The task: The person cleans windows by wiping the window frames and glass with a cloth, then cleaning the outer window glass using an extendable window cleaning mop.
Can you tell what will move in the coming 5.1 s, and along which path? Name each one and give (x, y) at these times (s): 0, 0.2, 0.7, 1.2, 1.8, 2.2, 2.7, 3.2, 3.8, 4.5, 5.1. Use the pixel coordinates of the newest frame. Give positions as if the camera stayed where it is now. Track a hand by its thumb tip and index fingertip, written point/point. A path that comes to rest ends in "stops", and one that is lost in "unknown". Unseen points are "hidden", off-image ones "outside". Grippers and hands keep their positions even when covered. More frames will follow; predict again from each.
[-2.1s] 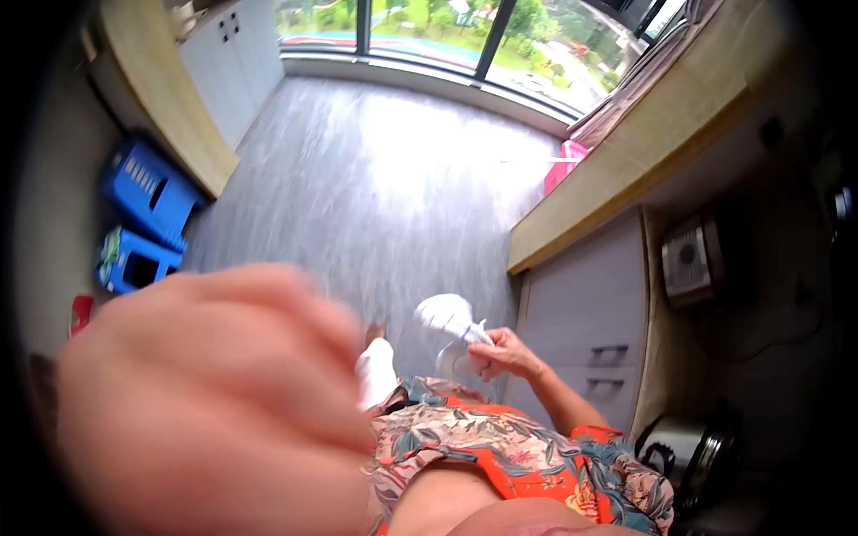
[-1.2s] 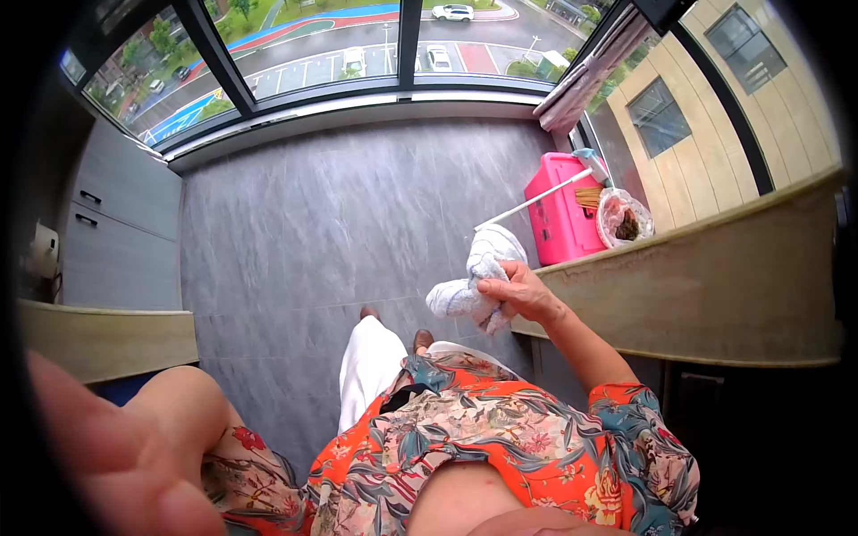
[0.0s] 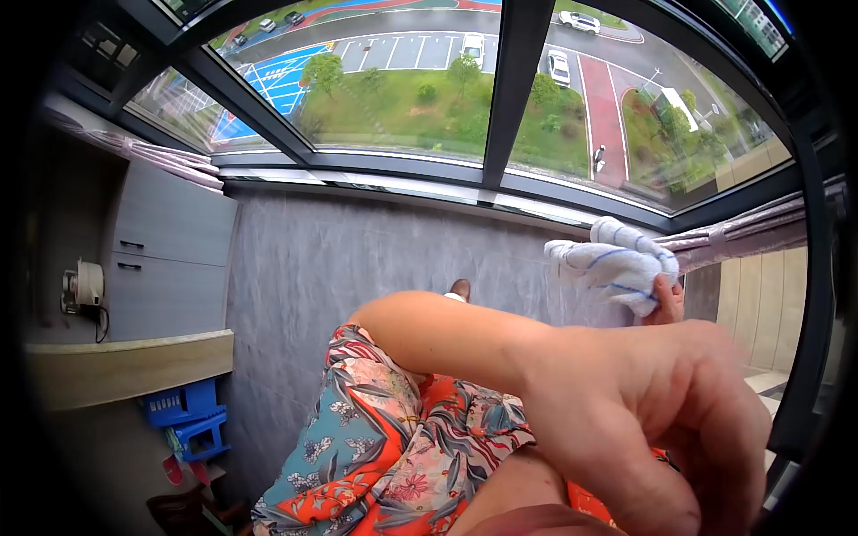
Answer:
white towel with blue stripes: (617, 265) (653, 188) outside (710, 11) outside (763, 83) (780, 118) (764, 109) (757, 78) (775, 119) (720, 7)
left hand: outside (652, 220)/(676, 223) outside outside outside outside outside outside outside outside outside
right hand: (658, 278)/(653, 262) (718, 206)/(710, 189) outside outside outside (742, 48)/(744, 48) (785, 71)/(790, 79) (777, 66)/(782, 77) (742, 30)/(752, 43) (778, 63)/(781, 68) outside

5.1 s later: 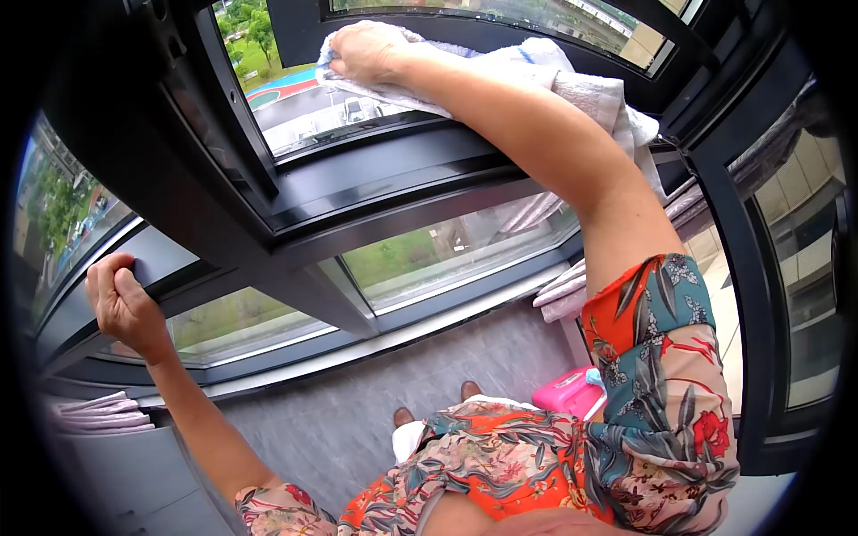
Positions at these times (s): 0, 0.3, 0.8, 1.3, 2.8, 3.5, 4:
white towel with blue stripes: (523, 78) (516, 89) (583, 89) (444, 101) (400, 67) (394, 64) (298, 88)
right hand: (333, 71)/(343, 62) (441, 43)/(450, 36) (659, 55)/(639, 35) (430, 5)/(424, 9) (490, 43)/(495, 46) (424, 40)/(448, 39) (267, 94)/(276, 83)

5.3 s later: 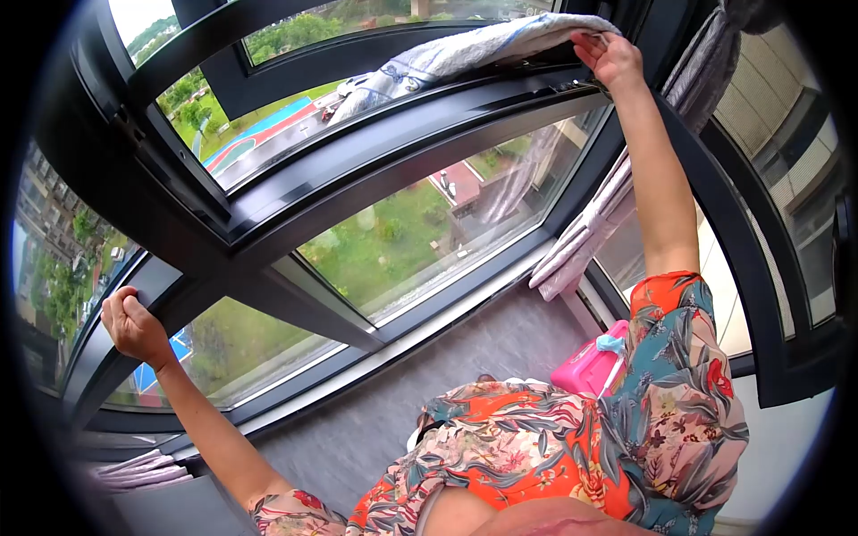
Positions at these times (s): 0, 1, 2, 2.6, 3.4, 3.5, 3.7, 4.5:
white towel with blue stripes: (463, 56) (403, 53) (428, 231) (402, 23) outside outside (425, 36) outside
dark-framed mesh window screen: (764, 188) (764, 188) (764, 188) (669, 46) (705, 29) (709, 38) (700, 32) (686, 6)
left hand: (123, 299)/(131, 292) (123, 297)/(129, 288) (429, 195)/(439, 210) (417, 2)/(424, 7) outside outside outside (595, 13)/outside
right hand: (604, 30)/(585, 25) outside (596, 200)/(589, 206) (812, 114)/(771, 92) unknown

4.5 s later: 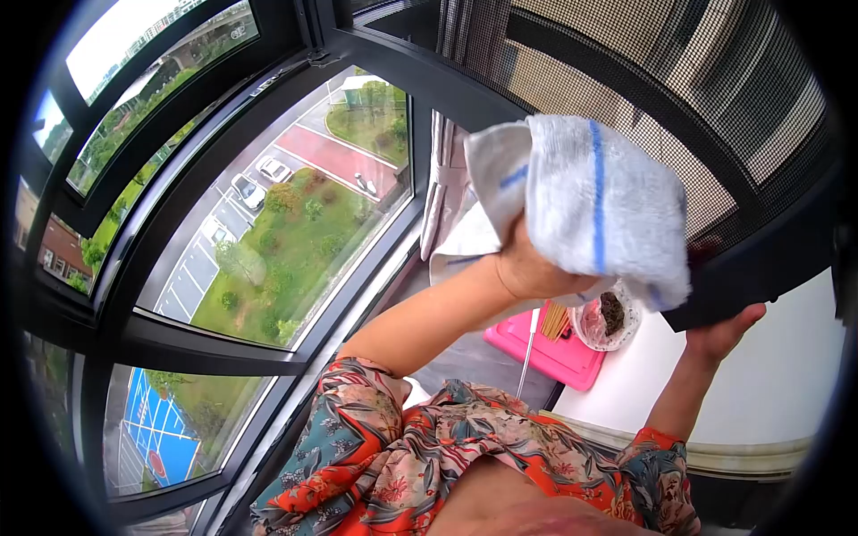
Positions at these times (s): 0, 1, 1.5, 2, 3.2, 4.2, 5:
white towel with blue stripes: (583, 208) (659, 245) (643, 215) hidden (418, 98) (423, 286) (186, 17)
dark-framed mesh window screen: (643, 121) (735, 193) (810, 141) hidden (669, 43) hidden hidden
left hand: (592, 261)/(607, 223) (672, 297)/(696, 262) (661, 269)/(679, 223) unknown
right hand: (759, 319)/(742, 256) (772, 289)/(739, 228) (777, 267)/(744, 250) (766, 249)/(737, 214) (786, 271)/(758, 211) (484, 256)/(462, 230) (140, 27)/outside

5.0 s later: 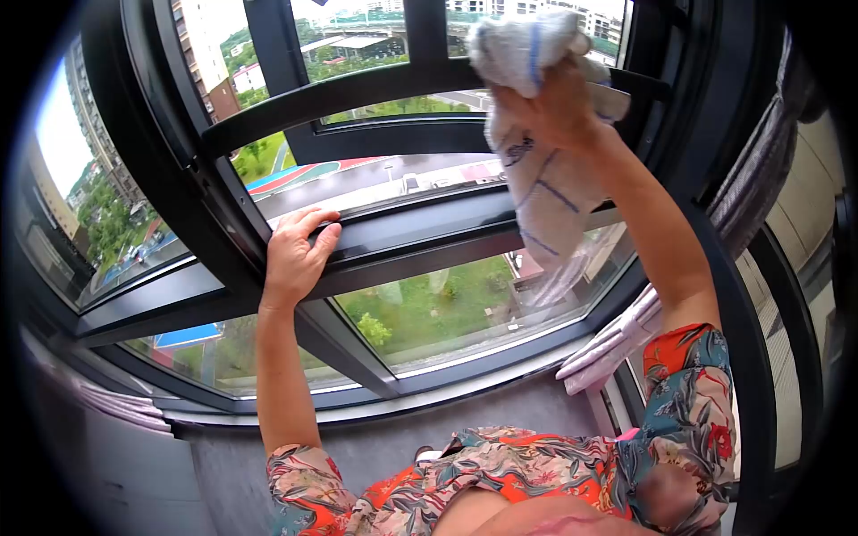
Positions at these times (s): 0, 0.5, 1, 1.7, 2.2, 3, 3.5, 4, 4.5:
white towel with blue stripes: (543, 127) (531, 102) (346, 129) (632, 58) outside outside hidden hidden hidden
left hand: (337, 229)/(333, 216) (336, 225)/(328, 212) (335, 238)/(323, 214) (333, 230)/(328, 212) (329, 230)/(320, 214) (321, 236)/(311, 214) (323, 230)/(312, 212) (318, 227)/(305, 203) (310, 229)/(300, 206)
right hand: (493, 89)/(503, 53) (496, 80)/(498, 60) (281, 137)/(267, 112) outside unknown

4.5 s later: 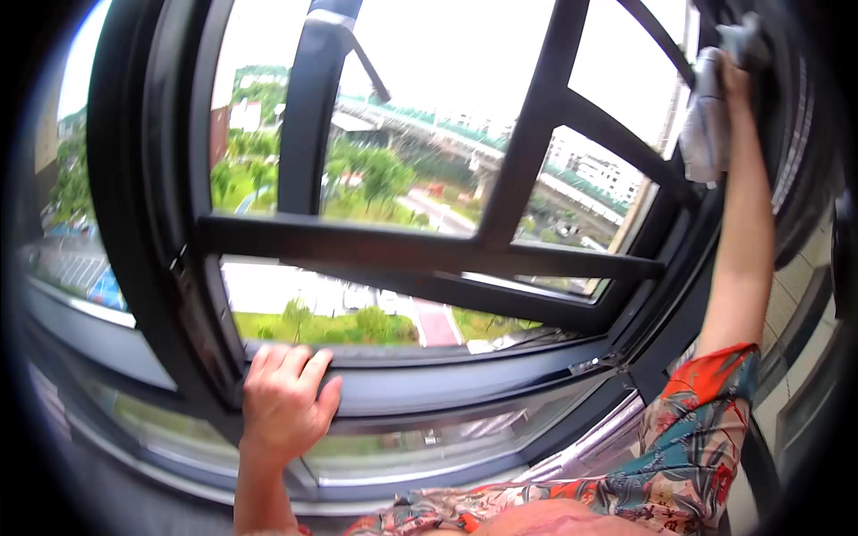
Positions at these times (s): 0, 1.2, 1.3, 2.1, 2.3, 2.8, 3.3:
white towel with blue stripes: (713, 105) (347, 294) (336, 292) (369, 314) (373, 321) (374, 312) (200, 370)
left hand: (330, 385)/(323, 361) (361, 349)/(351, 336) (348, 345)/(335, 335) (293, 310)/(296, 307) (286, 302)/(289, 294) (320, 329)/(318, 331) (119, 441)/(120, 440)
right hand: (713, 51)/(724, 70) (321, 307)/(311, 270) (318, 300)/(306, 278) (342, 320)/(324, 299) (352, 321)/(330, 303) (384, 348)/(364, 332) (200, 296)/(205, 268)

